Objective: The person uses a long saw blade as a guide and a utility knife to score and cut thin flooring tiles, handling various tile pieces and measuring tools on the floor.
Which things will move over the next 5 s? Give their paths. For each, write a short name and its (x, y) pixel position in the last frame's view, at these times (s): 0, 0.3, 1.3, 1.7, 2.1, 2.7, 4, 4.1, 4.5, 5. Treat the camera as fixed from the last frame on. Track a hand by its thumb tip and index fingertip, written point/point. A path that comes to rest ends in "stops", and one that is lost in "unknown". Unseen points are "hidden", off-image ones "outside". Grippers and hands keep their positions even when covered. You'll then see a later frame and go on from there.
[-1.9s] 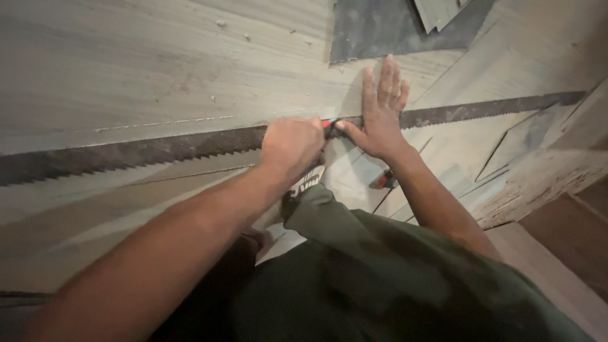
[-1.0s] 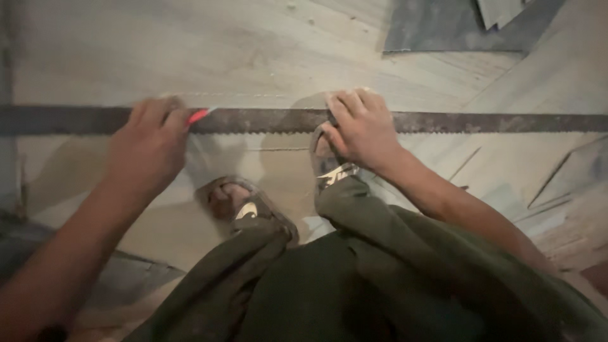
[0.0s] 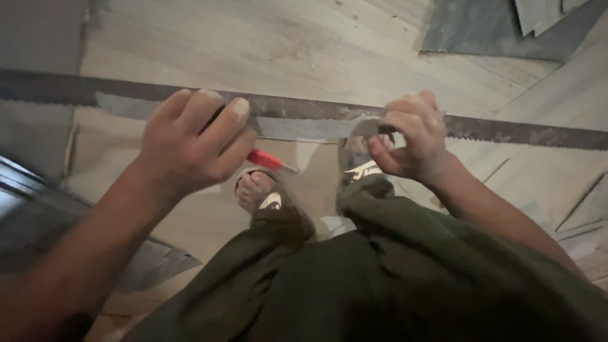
red utility knife: (265, 160) (258, 173) (214, 225) (209, 218) (208, 214) (205, 213) (200, 206) (199, 206) (202, 205) (204, 206)
narrow tile strip: (266, 126) (271, 131) outside outside outside outside outside outside outside outside
left hand: (239, 128)/(235, 130) (239, 125)/(238, 130) (211, 211)/(205, 204) (211, 204)/(206, 200) (212, 203)/(203, 199) (209, 204)/(204, 198) (207, 198)/(202, 190) (208, 199)/(201, 191) stops
right hand: (372, 132)/(383, 121) (377, 136)/(389, 121) outside outside outside outside (461, 33)/(484, 7) (461, 31)/(484, 6) (455, 24)/(472, 18) outside

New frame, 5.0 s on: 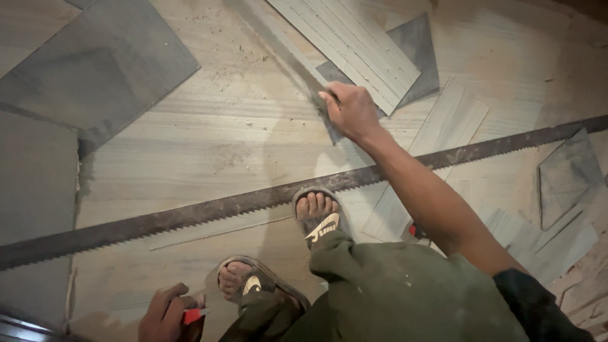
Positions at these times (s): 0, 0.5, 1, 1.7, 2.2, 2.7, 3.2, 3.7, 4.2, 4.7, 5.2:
narrow tile strip: (295, 65) (301, 58) (300, 52) (305, 47) (324, 35) (322, 45) (294, 71) (285, 71) (293, 72) (305, 62) (339, 51)
narrow tile strip: (288, 43) (295, 60) (296, 57) stops
right hand: (322, 95)/(326, 93) (324, 91)/(330, 80) (327, 91)/(329, 68) (331, 78)/(342, 47) (341, 64)/(360, 36) (343, 76)/(353, 53) (338, 110)/(332, 85) (321, 113)/(328, 96) (324, 110)/(325, 104) (326, 104)/(334, 97) (332, 76)/(343, 74)

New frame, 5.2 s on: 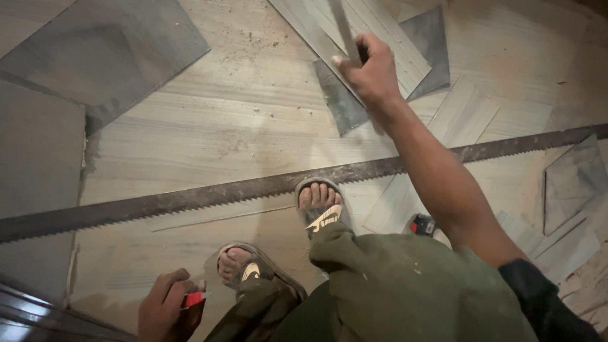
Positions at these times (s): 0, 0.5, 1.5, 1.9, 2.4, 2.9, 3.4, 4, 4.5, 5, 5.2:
red utility knife: (194, 299) (194, 301) (194, 303) (199, 306) (195, 307) (197, 309) (211, 296) (204, 291) (189, 290) hidden hidden
narrow tile strip: (346, 33) (323, 55) (295, 45) (291, 64) stops
bundle of pale tile strips: (372, 28) (372, 28) (372, 28) (319, 20) (303, 34) (226, 85) (219, 106) (183, 121) (224, 89) outside outside
left hand: (202, 290)/(191, 288) (206, 290)/(193, 290) (203, 291)/(191, 292) (204, 300)/(193, 296) (197, 307)/(186, 301) (200, 305)/(188, 302) (209, 305)/(198, 303) (200, 298)/(190, 299) (195, 288)/(180, 294) (191, 266)/(164, 236) (169, 274)/(156, 255)
right hand: (337, 60)/(350, 59) (327, 63)/(365, 15) (321, 55)/(325, 45) (338, 47)/(360, 5) (328, 51)/(355, 24) (293, 94)/(307, 65) (278, 96)/(298, 85) (241, 107)/(261, 90) (266, 83)/(273, 63) (174, 224)/(178, 202) (181, 188)/(190, 176)

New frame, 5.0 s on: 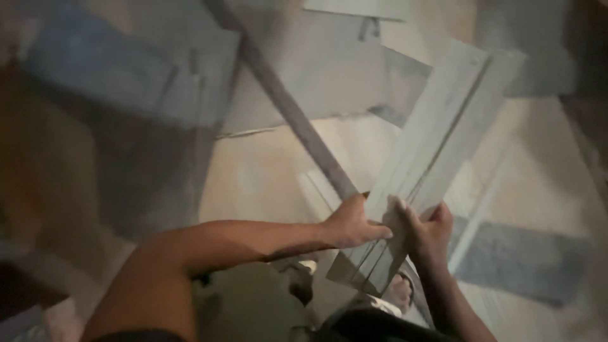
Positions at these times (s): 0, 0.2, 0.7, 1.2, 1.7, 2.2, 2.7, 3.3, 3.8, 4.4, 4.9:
long rusty saw blade: (323, 160) (323, 160) (323, 160) (323, 160) (323, 160) (323, 160) (323, 160) (372, 258) (375, 253) (364, 247) (377, 250)
red utility knife: hidden hidden hidden hidden hidden (199, 130) (158, 91) (345, 195) (335, 173) (339, 174) (348, 148)
narrow tile strip: (480, 211) (480, 211) (463, 187) (436, 202) (447, 197) (173, 92) (187, 64) hidden hidden hidden hidden
bundle of pale tile strips: (432, 157) (368, 136) (54, 96) (23, 80) (23, 80) (23, 80) (23, 80) hidden hidden hidden hidden
left hand: (393, 236)/(396, 202) (348, 207)/(346, 187) (106, 129)/(111, 122) (208, 149)/(202, 139) (337, 224)/(345, 202) (237, 147)/(239, 146) (193, 87)/(194, 90) (335, 200)/(340, 188) (335, 199)/(342, 184) (326, 192)/(338, 173) (333, 170)/(342, 157)
right hand: (402, 204)/(410, 198) (410, 192)/(414, 192) (430, 221)/(452, 229) (422, 225)/(441, 230) (421, 218)/(420, 220) (379, 221)/(384, 209) (412, 283)/(426, 276) outside outside outside outside

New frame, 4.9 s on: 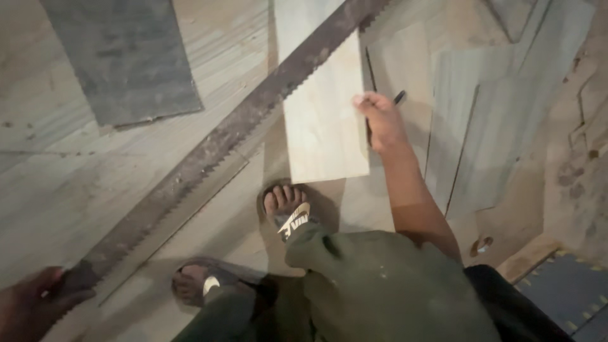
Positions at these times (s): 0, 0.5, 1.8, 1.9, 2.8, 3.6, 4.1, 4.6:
long rusty saw blade: (209, 154) (196, 147) (192, 162) (178, 161) (158, 158) (176, 150) (165, 124) (177, 139)
red utility knife: (47, 293) (12, 274) (19, 296) hidden hidden (64, 224) (19, 229) (55, 238)
wide pale tile plank: (323, 90) (219, 146) (149, 141) (149, 141) (149, 141) (142, 142) (136, 161) (154, 161)
left hand: (90, 293)/(70, 286) (55, 289)/(14, 297) (94, 228)/(74, 236) (106, 218)/(85, 227) (122, 228)/(91, 233) (96, 232)/(36, 209) (86, 221)/(40, 198) (104, 232)/(64, 220)
right hand: (356, 103)/(354, 103) (228, 216)/(225, 220) (189, 82)/(188, 48) unknown

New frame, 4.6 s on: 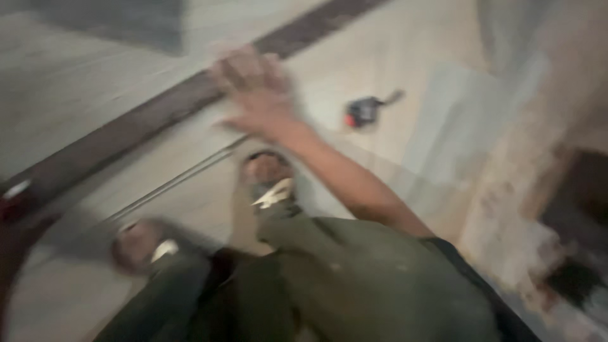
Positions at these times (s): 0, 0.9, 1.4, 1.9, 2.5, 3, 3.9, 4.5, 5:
long rusty saw blade: (166, 109) (145, 136) (147, 132) (160, 119) (163, 122) (157, 124) stops
red utility knife: (9, 195) (21, 209) (22, 208) (35, 201) (38, 202) (34, 206) (38, 201) stops
wide pale tile plank: (171, 133) (154, 152) stops
left hand: (75, 199)/(27, 175) (51, 208)/outside (48, 211)/outside (57, 206)/(13, 193) (58, 210)/(19, 196) (58, 207)/(15, 197) (65, 207)/(18, 197) stops
right hand: (223, 125)/(218, 68) (257, 99)/(262, 60) (263, 99)/(263, 62) (242, 95)/(264, 46) (238, 98)/(262, 51) (235, 97)/(257, 50) (239, 95)/(261, 49) (246, 94)/(265, 51) (245, 92)/(260, 51)

